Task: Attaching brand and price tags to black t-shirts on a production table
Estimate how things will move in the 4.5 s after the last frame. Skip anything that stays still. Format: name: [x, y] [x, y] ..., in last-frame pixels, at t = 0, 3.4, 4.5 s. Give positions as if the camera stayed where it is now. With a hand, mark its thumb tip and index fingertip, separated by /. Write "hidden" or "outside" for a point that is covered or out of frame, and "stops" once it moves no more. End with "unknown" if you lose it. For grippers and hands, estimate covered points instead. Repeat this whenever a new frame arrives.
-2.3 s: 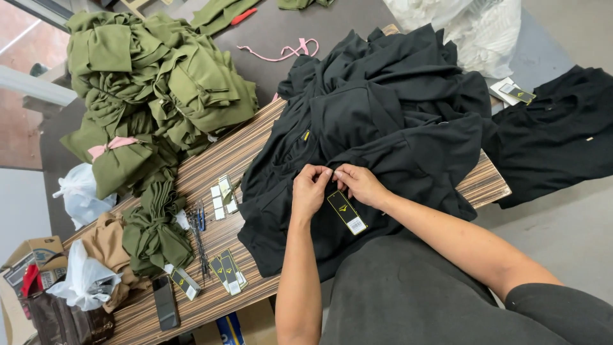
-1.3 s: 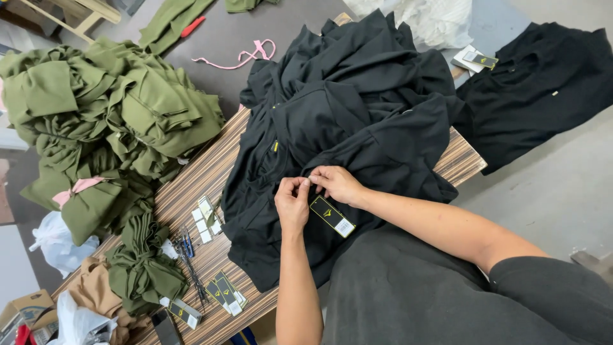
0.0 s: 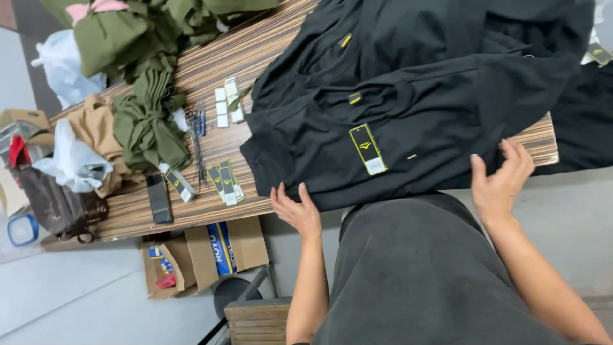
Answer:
black t-shirt: [402, 134] [594, 122] [594, 122]
left hand: [300, 186]/[283, 184] [562, 206]/[562, 188] [399, 266]/[399, 269]

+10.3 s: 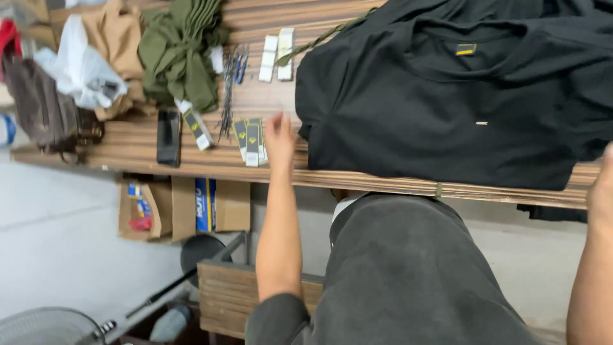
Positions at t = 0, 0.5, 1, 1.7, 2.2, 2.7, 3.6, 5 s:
black t-shirt: [455, 105] [463, 97] [451, 98] [450, 113] [454, 117] [453, 110] [448, 111] [387, 101]
left hand: [290, 117]/[286, 113] [292, 80]/[282, 83] [296, 82]/[277, 72] [437, 70]/[437, 64] [452, 51]/[460, 46] [441, 75]/[451, 64] [436, 42]/[444, 29] [263, 146]/[252, 149]

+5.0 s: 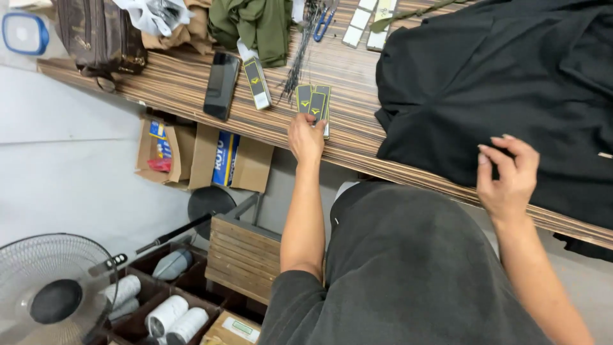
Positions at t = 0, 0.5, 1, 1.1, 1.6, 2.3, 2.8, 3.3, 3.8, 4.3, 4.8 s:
black and yellow hang tag: [305, 102] [309, 112] [397, 141] [412, 151] [422, 165] [413, 157] [409, 154] [420, 155] [430, 156] [428, 164] [423, 163]
card with white stickers: hidden hidden hidden hidden [363, 19] [358, 7] [347, 17] [398, 125] [434, 135] [431, 143] [425, 142]
card with white stickers: hidden hidden hidden hidden hidden [338, 14] [338, 14] [338, 14] [338, 14] [337, 6] outside
left hand: [324, 119]/[310, 119] [314, 117]/[299, 123] [373, 113]/[374, 122] [363, 66]/[364, 71] [365, 42]/[343, 32] [353, 31]/[354, 50] [335, 39]/[335, 42] [376, 117]/[375, 116] [357, 51]/[339, 45] [345, 42]/[337, 40] [347, 32]/[343, 41]
right hand: [489, 152]/[486, 148] [443, 152]/[440, 151] [408, 134]/[401, 134] [422, 141]/[418, 142] [431, 155]/[431, 149] [422, 145]/[420, 142] [420, 144]/[420, 140] [408, 140]/[408, 135] [442, 150]/[446, 148] [439, 158]/[442, 159] [434, 157]/[435, 160]

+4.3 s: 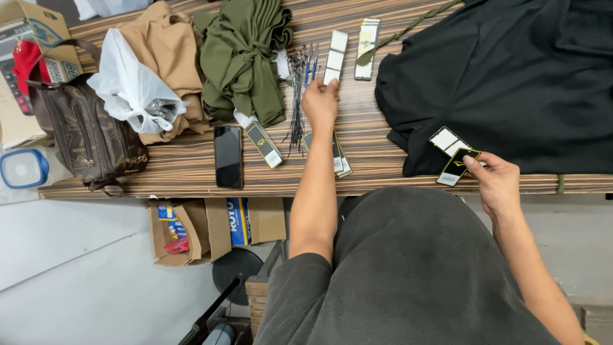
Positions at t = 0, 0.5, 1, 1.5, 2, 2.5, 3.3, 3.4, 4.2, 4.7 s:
card with white stickers: [452, 146] [447, 146] [445, 147] stops
card with white stickers: [335, 58] [331, 53] [316, 54] [331, 49] [333, 47] [331, 42] [331, 42] [331, 42] hidden hidden
card with white stickers: hidden hidden [360, 85] [360, 85] [360, 85] [366, 81] [338, 54] [337, 52] [330, 38] [326, 35]
left hand: [335, 81]/[325, 81] [335, 72]/[332, 80] [326, 72]/[332, 86] [335, 70]/[342, 82] [337, 62]/[330, 69] [372, 94]/[355, 96] [335, 66]/[335, 88] [334, 61]/[330, 89] [330, 51]/[335, 63] [329, 43]/[335, 72]
right hand: [467, 158]/[469, 158] [461, 158]/[464, 161] [460, 158]/[461, 159] [457, 158]/[459, 161] stops

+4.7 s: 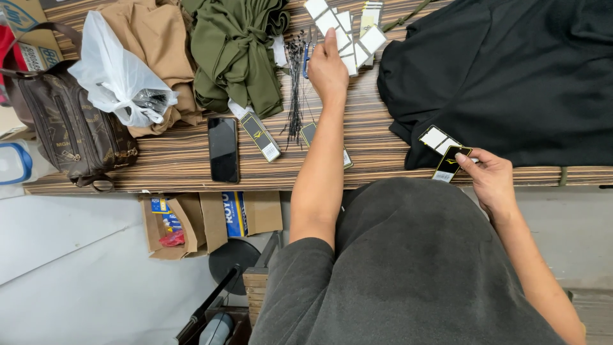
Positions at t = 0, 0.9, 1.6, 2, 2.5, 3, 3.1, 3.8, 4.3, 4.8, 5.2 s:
black and yellow hang tag: [451, 164] [465, 154] [490, 158] [477, 160] [467, 169] [475, 168] [474, 167] [495, 167] [518, 172] [518, 167] [518, 166]
card with white stickers: [443, 143] [462, 124] [489, 138] [481, 140] [490, 144] [498, 145] [496, 145] [508, 172] [526, 173] [529, 169] [530, 169]
thin black tag string: hidden hidden hidden hidden hidden hidden hidden [471, 173] [478, 173] [453, 182] [455, 171]
left hand: [328, 32]/[335, 63] [359, 115]/[361, 110] [241, 143]/[207, 140] [246, 142]/[204, 138] [316, 93]/[311, 90] [302, 91]/[301, 92] [304, 101]/[303, 94] [499, 171]/[482, 178] [467, 155]/[471, 169] [433, 171]/[442, 184] [445, 173]/[443, 168]
right hand: [458, 155]/[459, 159] [472, 145]/[481, 129] [505, 146]/[512, 129] [498, 147]/[512, 136] [485, 160]/[496, 140] [494, 156]/[508, 143] [492, 154]/[507, 142] [506, 159]/[505, 167] [524, 166]/[520, 148] [524, 163]/[520, 144] [522, 159]/[520, 146]

